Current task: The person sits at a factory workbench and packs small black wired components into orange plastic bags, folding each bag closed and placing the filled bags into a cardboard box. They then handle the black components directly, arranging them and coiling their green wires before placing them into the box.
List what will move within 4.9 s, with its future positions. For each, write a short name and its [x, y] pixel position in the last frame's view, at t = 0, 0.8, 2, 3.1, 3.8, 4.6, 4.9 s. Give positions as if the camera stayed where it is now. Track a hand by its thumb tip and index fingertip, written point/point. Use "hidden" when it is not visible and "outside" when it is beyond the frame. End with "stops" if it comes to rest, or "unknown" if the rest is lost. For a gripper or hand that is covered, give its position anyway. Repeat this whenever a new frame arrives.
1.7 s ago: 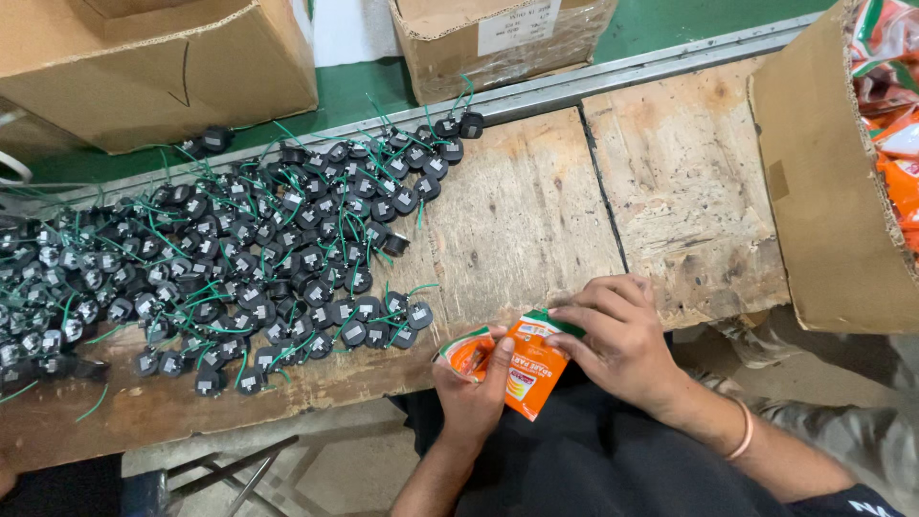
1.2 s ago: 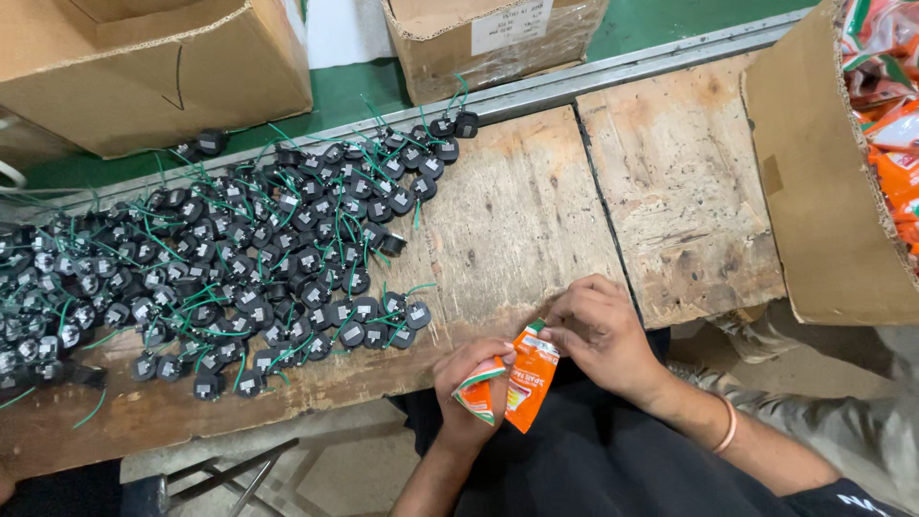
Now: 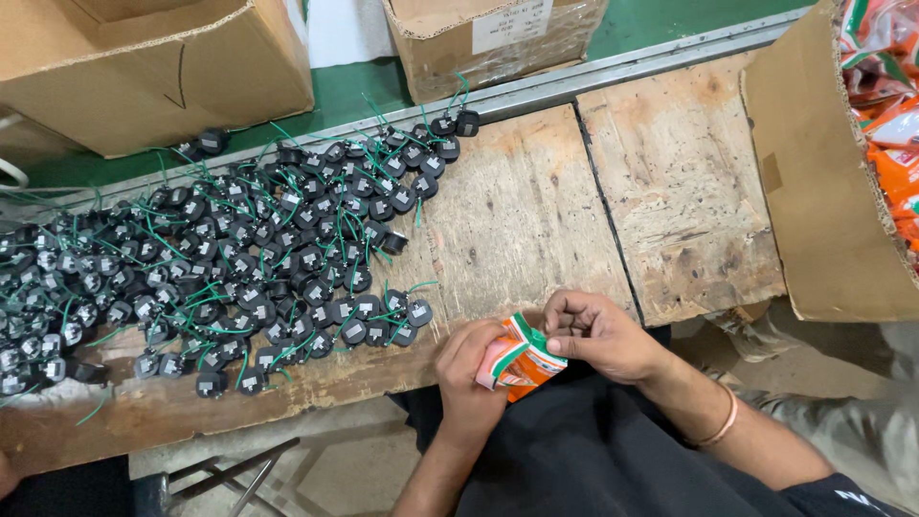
orange plastic bag: [528, 362] [536, 362] [479, 346] [497, 330] [507, 332] [678, 359] outside
orange plastic bag: [495, 366] [511, 391] [461, 347] [461, 323] [491, 334] [467, 343] [467, 333]
black component with green wire: hidden hidden hidden [547, 295] [508, 323] [646, 364] hidden
left hand: [508, 351]/[498, 331] [529, 369]/[513, 342] [479, 335]/[444, 317] [525, 336]/[495, 305] [527, 334]/[480, 314] [530, 357]/[502, 321] [522, 347]/[500, 308]
right hand: [553, 347]/[556, 331] [573, 363]/[549, 346] [466, 249]/[439, 237] [555, 312]/[554, 286] [516, 341]/[508, 307] [670, 333]/[685, 322] outside

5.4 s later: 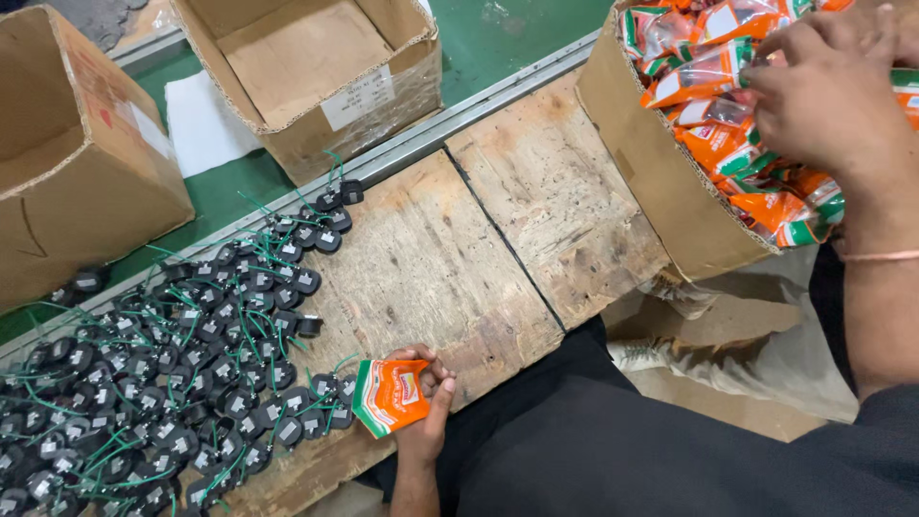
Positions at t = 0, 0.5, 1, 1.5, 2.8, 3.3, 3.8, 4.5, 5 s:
orange plastic bag: [699, 76] [665, 91] hidden hidden hidden hidden hidden hidden hidden
orange plastic bag: [392, 395] [491, 369] [473, 384] [465, 390] [428, 406] [427, 367] [441, 367] [748, 94] [715, 20]
black component with green wire: hidden hidden hidden hidden [409, 343] [436, 355] [440, 357] hidden hidden
left hand: [452, 382]/[417, 355] [514, 401]/[480, 348] [457, 382]/[450, 375] [448, 395]/[444, 386] [442, 387]/[413, 378] [463, 359]/[436, 337] [468, 360]/[417, 349] [472, 375]/[452, 354] [474, 370]/[459, 355]
right hand: [759, 107]/[756, 91] [489, 327]/[471, 314] [495, 349]/[495, 341] [478, 386]/[478, 368] [415, 321]/[416, 320] [460, 360]/[444, 342] [454, 384]/[441, 352] [738, 115]/[732, 98] [762, 34]/[764, 8]

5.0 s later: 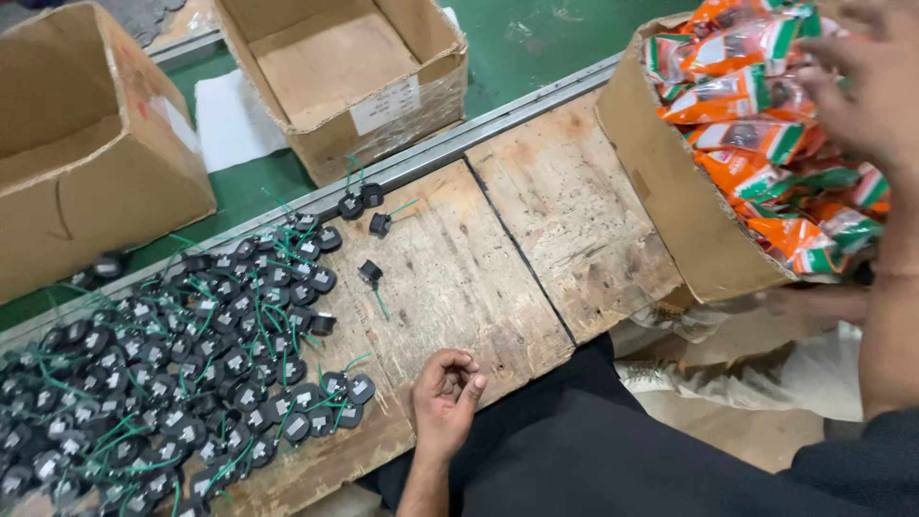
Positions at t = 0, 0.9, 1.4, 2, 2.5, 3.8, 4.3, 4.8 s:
cardboard box with white label: [347, 72] [434, 70] [580, 140] [617, 141] [608, 167] stops
black component with green wire: [370, 271] [370, 271] [370, 271] [370, 271] [377, 276] hidden [647, 124] hidden
black component with green wire: [359, 388] [359, 388] [359, 388] [359, 388] [359, 388] [359, 388] [397, 382] [452, 386]
left hand: [483, 377]/[469, 361] [461, 352]/[452, 355] [465, 361]/[456, 363] [363, 416]/[357, 392] [386, 289]/[392, 285] [343, 421]/[316, 424] [369, 373]/[362, 360] [434, 395]/[429, 385]
right hand: [785, 64]/[788, 40] [510, 83]/[506, 62] [626, 254]/[634, 215] [680, 238]/[677, 214] [585, 302]/[584, 278] [647, 198]/[655, 169] [444, 409]/[417, 365] [452, 411]/[438, 381]

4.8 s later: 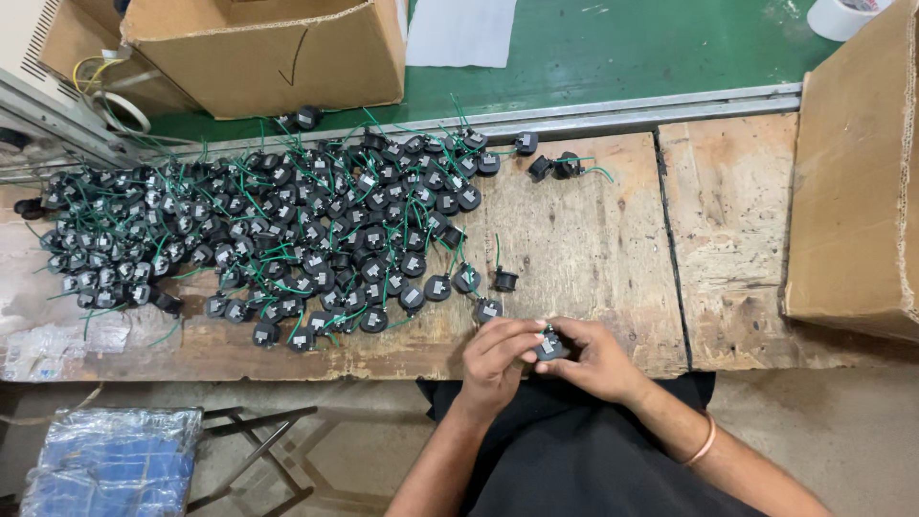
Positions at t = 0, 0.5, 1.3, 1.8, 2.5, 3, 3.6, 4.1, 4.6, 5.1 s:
black component with green wire: [549, 346] [555, 352] [537, 351] [570, 338] [564, 322] [560, 319] [580, 321] [570, 328] hidden hidden
black component with green wire: [488, 310] [490, 310] [460, 284] [468, 282] [544, 351] [574, 341] [582, 355] [613, 320] [607, 362] [700, 397]
black component with green wire: [465, 279] [465, 279] [465, 279] [465, 279] [465, 279] [498, 318] [555, 343] [625, 298] [633, 345] [692, 414]
black component with green wire: [438, 289] [438, 289] [438, 289] [438, 289] [438, 289] [438, 289] [438, 289] [557, 326] [592, 353] [648, 408]
left hand: [533, 345]/[535, 334] [494, 305]/[470, 294] [534, 337]/[516, 332] [460, 276]/[463, 268] [546, 343]/[518, 327] [513, 303]/[508, 294] [541, 319]/[517, 315] [531, 300]/[526, 286] [566, 337]/[541, 325] [570, 378]/[562, 369]
right hand: [537, 368]/[534, 336] [537, 369]/[537, 332] [547, 359]/[539, 329] [553, 348]/[538, 311] [532, 366]/[538, 339] [538, 354]/[543, 316] [552, 364]/[553, 331] [587, 329]/[579, 289] [565, 367]/[572, 330] [641, 393]/[646, 348]

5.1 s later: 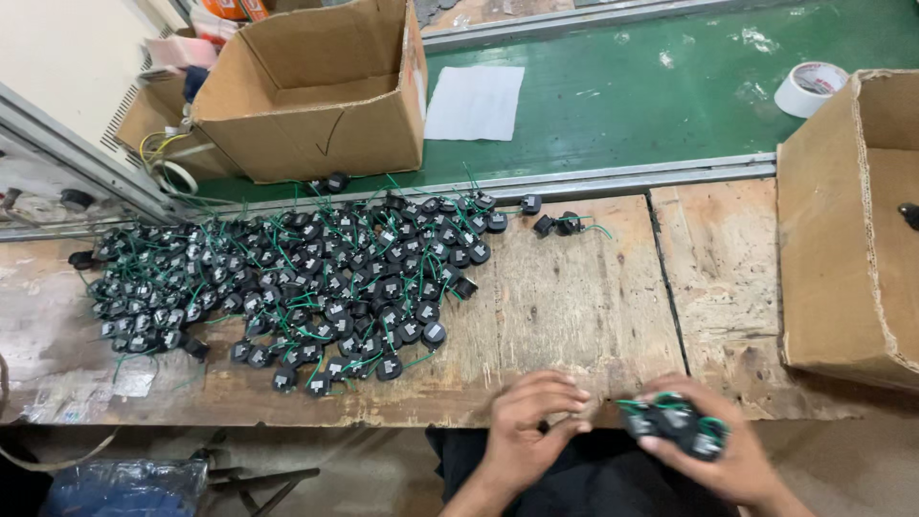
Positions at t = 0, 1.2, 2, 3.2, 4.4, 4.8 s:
black component with green wire: hidden hidden [467, 356] [599, 395] [579, 401] hidden
black component with green wire: hidden hidden [477, 293] [476, 318] [449, 300] [569, 401]
left hand: [578, 421]/[570, 412] [453, 313]/[410, 288] [465, 348]/[455, 340] [468, 319]/[467, 313] [437, 290]/[431, 275] [538, 366]/[544, 364]
right hand: [647, 436]/[650, 391] [521, 442]/[497, 389] [584, 422]/[583, 367] [568, 406]/[571, 366] [570, 407]/[553, 384] [549, 419]/[547, 384]

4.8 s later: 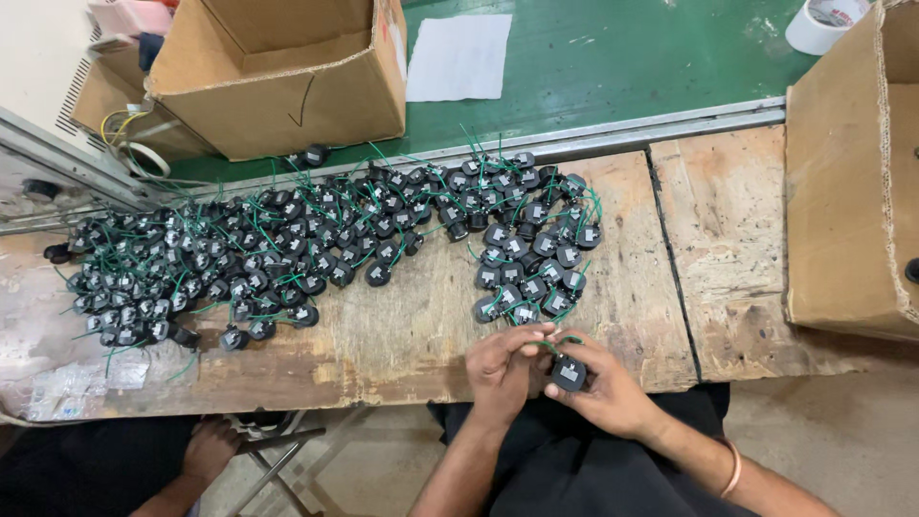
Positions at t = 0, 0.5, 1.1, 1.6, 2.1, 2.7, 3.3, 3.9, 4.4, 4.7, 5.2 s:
black component with green wire: [569, 373] [584, 383] [583, 369] [588, 392] hidden hidden hidden hidden hidden hidden hidden
black component with green wire: [485, 309] [483, 311] [555, 355] [557, 379] hidden hidden hidden hidden hidden hidden hidden
black component with green wire: [487, 277] [487, 277] [487, 277] [487, 277] [492, 276] [579, 353] [575, 408] [598, 371] [590, 380] hidden hidden
black component with green wire: hidden hidden [489, 308] [489, 308] [489, 308] [489, 308] [489, 308] [530, 343] [567, 376] [574, 385] [575, 388]
black component with green wire: hidden hidden hidden hidden hidden [507, 299] [507, 299] [507, 299] [507, 299] [507, 299] [553, 370]
left hand: [536, 339]/[542, 337] [499, 308]/[487, 304] [539, 328]/[544, 326] [561, 373]/[540, 360] [477, 298]/[499, 290] [560, 346]/[578, 335] [578, 396]/[558, 393] [481, 320]/[479, 307] [565, 388]/[548, 374] [506, 343]/[502, 330] [537, 350]/[533, 338]
right hand: [549, 391]/[546, 355] [550, 400]/[570, 376] [549, 381]/[550, 335] [551, 386]/[556, 361] [878, 263]/[897, 230] [601, 385]/[593, 318] [565, 429]/[556, 402] [582, 385]/[571, 349] [558, 401]/[557, 361] [556, 402]/[562, 372] [553, 399]/[550, 344]

